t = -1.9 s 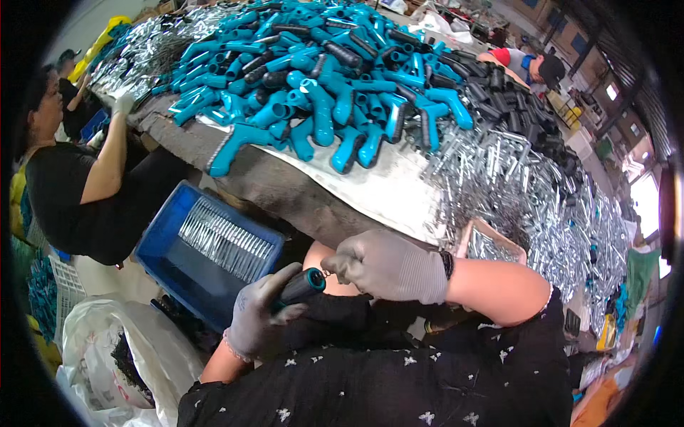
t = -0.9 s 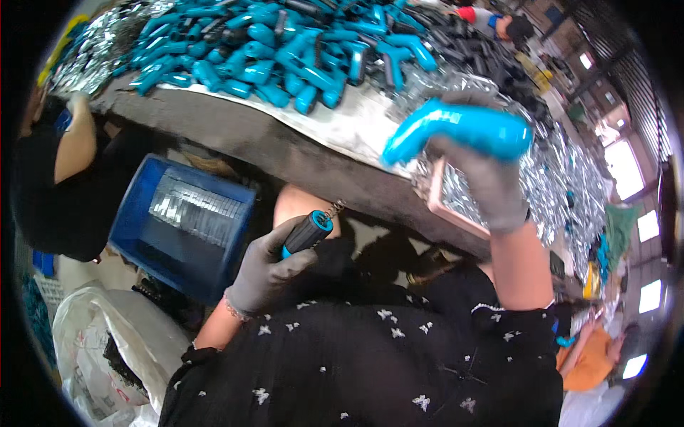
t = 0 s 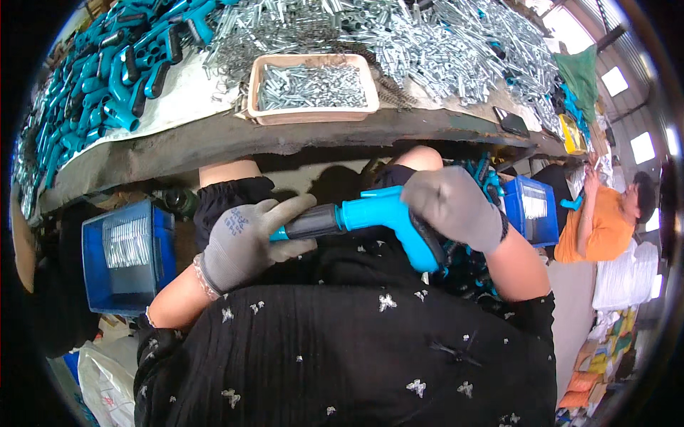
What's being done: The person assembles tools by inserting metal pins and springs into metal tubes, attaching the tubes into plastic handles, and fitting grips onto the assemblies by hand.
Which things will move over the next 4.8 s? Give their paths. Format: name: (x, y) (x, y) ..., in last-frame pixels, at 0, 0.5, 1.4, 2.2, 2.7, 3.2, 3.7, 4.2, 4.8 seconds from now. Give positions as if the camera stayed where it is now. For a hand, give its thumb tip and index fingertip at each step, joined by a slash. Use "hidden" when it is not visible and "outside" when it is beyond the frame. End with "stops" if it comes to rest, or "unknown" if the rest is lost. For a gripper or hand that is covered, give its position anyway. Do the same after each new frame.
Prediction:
teal barrel with black grip and metal tube: (311, 222) (301, 220) (265, 181) (185, 193) (205, 203) (207, 217) (202, 221) (194, 216) (206, 220)
teal pistol handle with black pad: (398, 218) (370, 194) (340, 135) (116, 184) (154, 202) (144, 215) (138, 221) (135, 217) (143, 218)
stepped metal nozzle: hidden hidden hidden hidden (318, 190) (321, 201) (305, 196) (298, 195) (300, 204)
left hand: (302, 247)/(302, 201) (298, 243)/(303, 206) (284, 215)/(297, 191) (201, 184)/(228, 166) (209, 188)/(247, 175) (224, 216)/(245, 194) (221, 216)/(239, 198) (210, 215)/(227, 199) (222, 219)/(234, 200)
right hand: (400, 205)/(401, 187) (391, 202)/(365, 163) (419, 156)/(385, 126) (384, 52)/(388, 53) (309, 205)/(310, 179) (311, 209)/(309, 198) (299, 197)/(301, 202) (288, 207)/(285, 198) (294, 207)/(298, 207)

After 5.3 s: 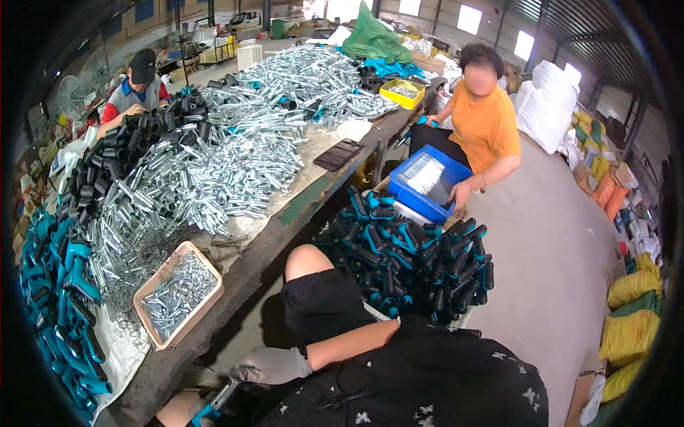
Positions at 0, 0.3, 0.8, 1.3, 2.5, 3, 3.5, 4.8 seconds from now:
teal barrel with black grip and metal tube: (207, 412) (206, 414) (200, 419) (179, 423) (248, 353) (260, 350) hidden (260, 362)
teal pistol handle with black pad: hidden hidden hidden hidden (268, 325) (272, 324) hidden (270, 351)
left hand: (213, 378)/(220, 366) (215, 373)/(219, 362) (219, 372)/(218, 361) (224, 372)/(219, 362) (243, 367)/(221, 353) (219, 362)/(208, 363) (260, 361)/(252, 353) (270, 369)/(261, 353)
right hand: (238, 381)/(240, 379) (240, 385)/(240, 382) (239, 396)/(236, 388) (232, 401)/(231, 393) (262, 332)/(267, 328) (261, 332)/(269, 328) (276, 361)/(268, 355) (284, 356)/(287, 344)

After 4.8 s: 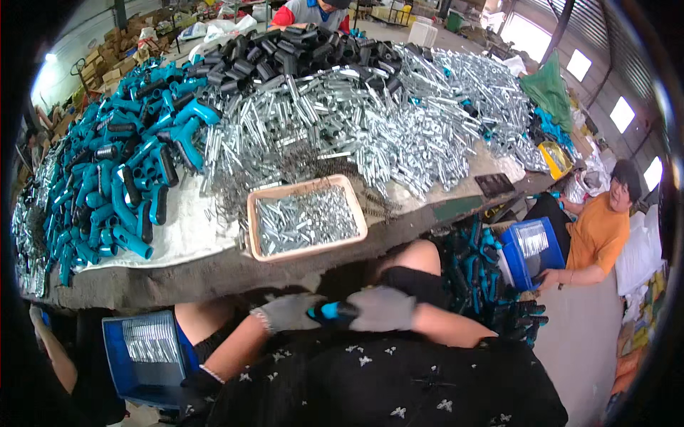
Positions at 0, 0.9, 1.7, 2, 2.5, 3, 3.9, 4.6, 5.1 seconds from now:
teal barrel with black grip and metal tube: (318, 313) (560, 351) hidden hidden hidden hidden hidden hidden hidden
teal pistol handle with black pad: (340, 311) (583, 350) hidden hidden hidden hidden hidden hidden hidden
metal piston with thin rod: hidden hidden hidden hidden (352, 136) (432, 233) (409, 259) (337, 307) (305, 331)
slotted metal tube: hidden hidden hidden hidden hidden hidden hidden (281, 319) (293, 330)
left hand: (321, 323)/(320, 304) (354, 320)/(368, 289) (313, 343)/(317, 322) (269, 345)/(269, 327) (198, 171)/(194, 168) (193, 158)/(193, 152) (188, 176)/(186, 170) (293, 335)/(286, 305) (301, 342)/(299, 322)
right hand: (352, 322)/(358, 313) (577, 358)/(588, 349) (369, 213)/(369, 199) (347, 152)/(340, 149) (383, 119)/(381, 118) (482, 229)/(470, 225) (462, 250)/(447, 247) (409, 279)/(387, 276) (323, 336)/(316, 322)

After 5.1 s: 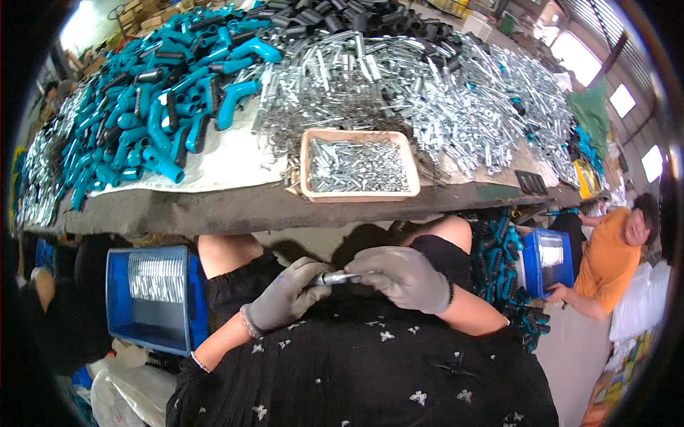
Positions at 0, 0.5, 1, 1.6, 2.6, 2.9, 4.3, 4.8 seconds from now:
slotted metal tube: (323, 279) (313, 272) (309, 281) (315, 307) (204, 273) (178, 262) (347, 283) (338, 280)
smooth shiny metal tube: hidden hidden hidden hidden hidden (155, 256) (383, 265) (357, 269)
left hand: (328, 293)/(331, 271) (293, 291)/(292, 281) (292, 294)/(294, 286) (307, 319)/(308, 276) (164, 277)/(158, 281) (173, 277)/(171, 274) (337, 301)/(330, 287) (328, 293)/(320, 283)
right hand: (364, 284)/(356, 271) (384, 135)/(387, 121) (371, 243)/(364, 227) (330, 299)/(320, 286) (355, 255)/(348, 254) (326, 273)/(320, 266) (368, 275)/(373, 269) (364, 260)/(360, 261)

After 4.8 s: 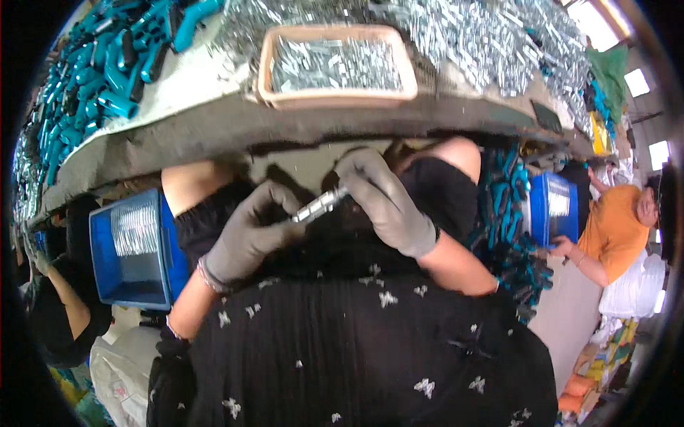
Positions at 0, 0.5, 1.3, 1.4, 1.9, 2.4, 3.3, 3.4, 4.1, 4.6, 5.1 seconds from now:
slotted metal tube: (315, 208) (261, 212) (217, 214) (220, 217) (291, 222) (331, 218) (289, 225) hidden hidden hidden hidden
smooth shiny metal tube: (340, 193) (278, 222) (201, 261) (203, 265) (251, 256) (283, 246) hidden hidden hidden (255, 236) (259, 233)
teal slotted plastic sleeve: (118, 104) (118, 104) (128, 77) (136, 71) (380, 192) (397, 195) (336, 206) (326, 208) (290, 169) stops
left hand: (302, 225)/(293, 212) (250, 233)/(247, 223) (208, 241)/(212, 224) (210, 244)/(214, 228) (266, 229)/(269, 230) (309, 222)/(306, 220) (292, 199)/(301, 187) (290, 196)/(298, 188) (284, 181)/(299, 187) (288, 184)/(296, 198) (289, 178)/(299, 188)
right hand: (349, 181)/(345, 182) (286, 127)/(288, 111) (151, 78)/(153, 56) (167, 70)/(161, 46) (405, 190)/(410, 156) (412, 187)/(406, 178) (350, 203)/(348, 198) (342, 205)/(340, 196) (312, 70)/(308, 63) (330, 84)/(328, 59) (328, 74)/(332, 67)

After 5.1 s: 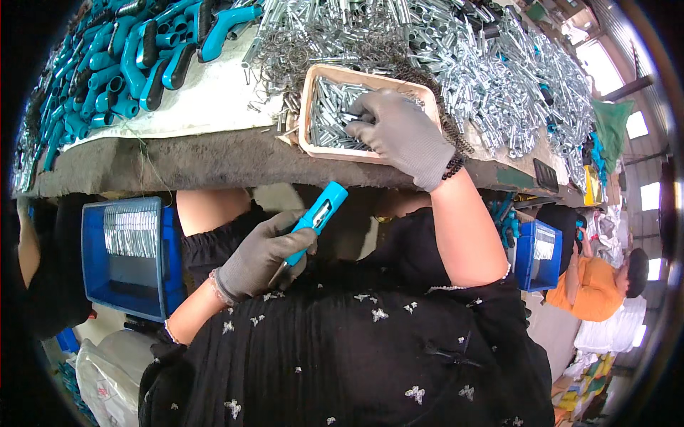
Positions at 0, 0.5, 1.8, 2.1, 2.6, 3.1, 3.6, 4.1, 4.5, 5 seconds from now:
smooth shiny metal tube: (277, 274) (272, 277) hidden (293, 274) (310, 266) (303, 270) (296, 275) (290, 279) (290, 271) (299, 282)
teal slotted plastic sleeve: (315, 220) (308, 220) (323, 225) (332, 205) (338, 195) (335, 202) (325, 213) (313, 211) (309, 190) (323, 205)
long metal pin: (351, 117) (340, 178) hidden hidden hidden hidden hidden hidden hidden hidden
short metal pin: hidden hidden hidden hidden hidden hidden hidden hidden (396, 148) (336, 213)
left hand: (312, 227)/(317, 234) (306, 235)/(310, 231) (314, 252)/(325, 227) (315, 220)/(329, 198) (321, 204)/(337, 179) (319, 236)/(323, 187) (312, 226)/(326, 203) (302, 207)/(322, 211) (273, 170)/(319, 174) (284, 199)/(333, 208)
right hand: (356, 123)/(359, 114) (356, 181)/(347, 171) (359, 210)/(357, 181) (393, 143)/(393, 136) (351, 211)/(353, 197) (334, 229)/(333, 214) (330, 253)/(322, 242) (381, 148)/(381, 134) (406, 148)/(399, 144) (335, 222)/(341, 209)

